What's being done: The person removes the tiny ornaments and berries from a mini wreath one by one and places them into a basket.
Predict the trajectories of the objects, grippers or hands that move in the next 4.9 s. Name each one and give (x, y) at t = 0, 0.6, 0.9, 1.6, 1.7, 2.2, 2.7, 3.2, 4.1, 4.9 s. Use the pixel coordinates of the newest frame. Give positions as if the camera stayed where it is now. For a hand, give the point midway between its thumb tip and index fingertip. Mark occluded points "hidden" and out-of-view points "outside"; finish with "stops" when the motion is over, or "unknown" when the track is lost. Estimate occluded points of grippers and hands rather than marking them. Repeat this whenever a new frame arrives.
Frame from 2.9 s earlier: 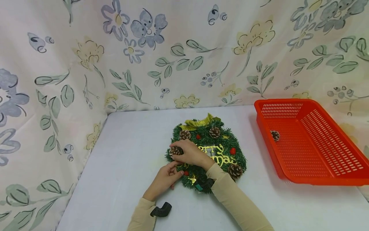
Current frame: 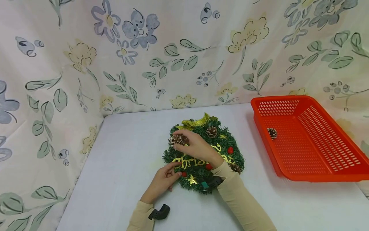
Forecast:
brown pine cone with white tips: (179, 140) (181, 139) (183, 137) (183, 135) (183, 136) (189, 137) (196, 143) (206, 144) (219, 136) (233, 128)
right hand: (172, 140) (175, 139) (176, 137) (177, 135) (176, 137) (185, 137) (193, 143) (202, 144) (217, 137) (230, 127)

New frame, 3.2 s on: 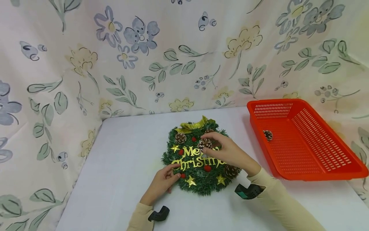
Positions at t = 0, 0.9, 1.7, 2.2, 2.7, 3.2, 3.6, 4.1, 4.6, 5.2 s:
brown pine cone with white tips: (205, 145) (217, 137) (230, 129) (238, 123) (244, 119) (250, 116) (256, 113) (263, 111) (266, 109) (269, 109)
right hand: (201, 145) (215, 137) (228, 128) (236, 122) (243, 117) (248, 114) (254, 112) (262, 109) (266, 107) (269, 106)

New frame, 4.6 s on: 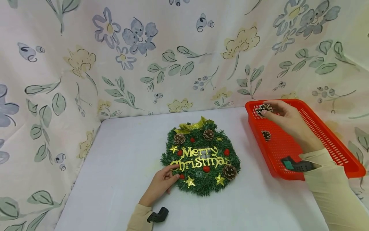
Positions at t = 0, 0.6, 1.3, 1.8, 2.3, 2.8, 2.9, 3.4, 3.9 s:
brown pine cone with white tips: (264, 110) (267, 109) (273, 111) (277, 113) (278, 116) (279, 119) (280, 119) (280, 122) (279, 124)
right hand: (264, 107) (267, 107) (272, 108) (276, 110) (278, 112) (281, 115) (281, 116) (281, 120) (280, 122)

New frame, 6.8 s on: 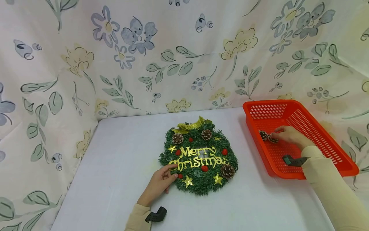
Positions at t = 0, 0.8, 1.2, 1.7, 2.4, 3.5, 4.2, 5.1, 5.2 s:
right hand: (275, 134) (274, 118) (271, 110) (263, 107) (249, 115) (232, 139) (230, 150) (229, 158) (230, 159)

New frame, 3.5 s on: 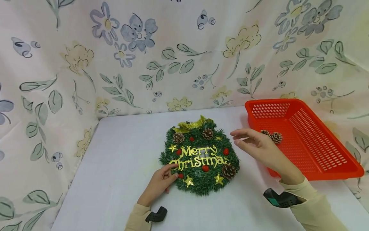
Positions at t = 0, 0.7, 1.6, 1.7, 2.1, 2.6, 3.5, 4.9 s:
right hand: (234, 140) (232, 150) (231, 158) (231, 159) (231, 162) (230, 164) (227, 170) (227, 170)

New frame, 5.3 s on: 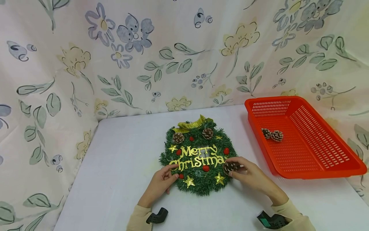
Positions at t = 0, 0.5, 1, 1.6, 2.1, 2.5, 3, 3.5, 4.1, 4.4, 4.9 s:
brown pine cone with white tips: (232, 167) (231, 165) (231, 163) (230, 160) (229, 155) (227, 149) (224, 142) (233, 135) (249, 128) (257, 126) (265, 123)
right hand: (228, 168) (229, 166) (229, 163) (228, 160) (227, 155) (226, 150) (224, 143) (232, 135) (249, 127) (257, 125) (266, 121)

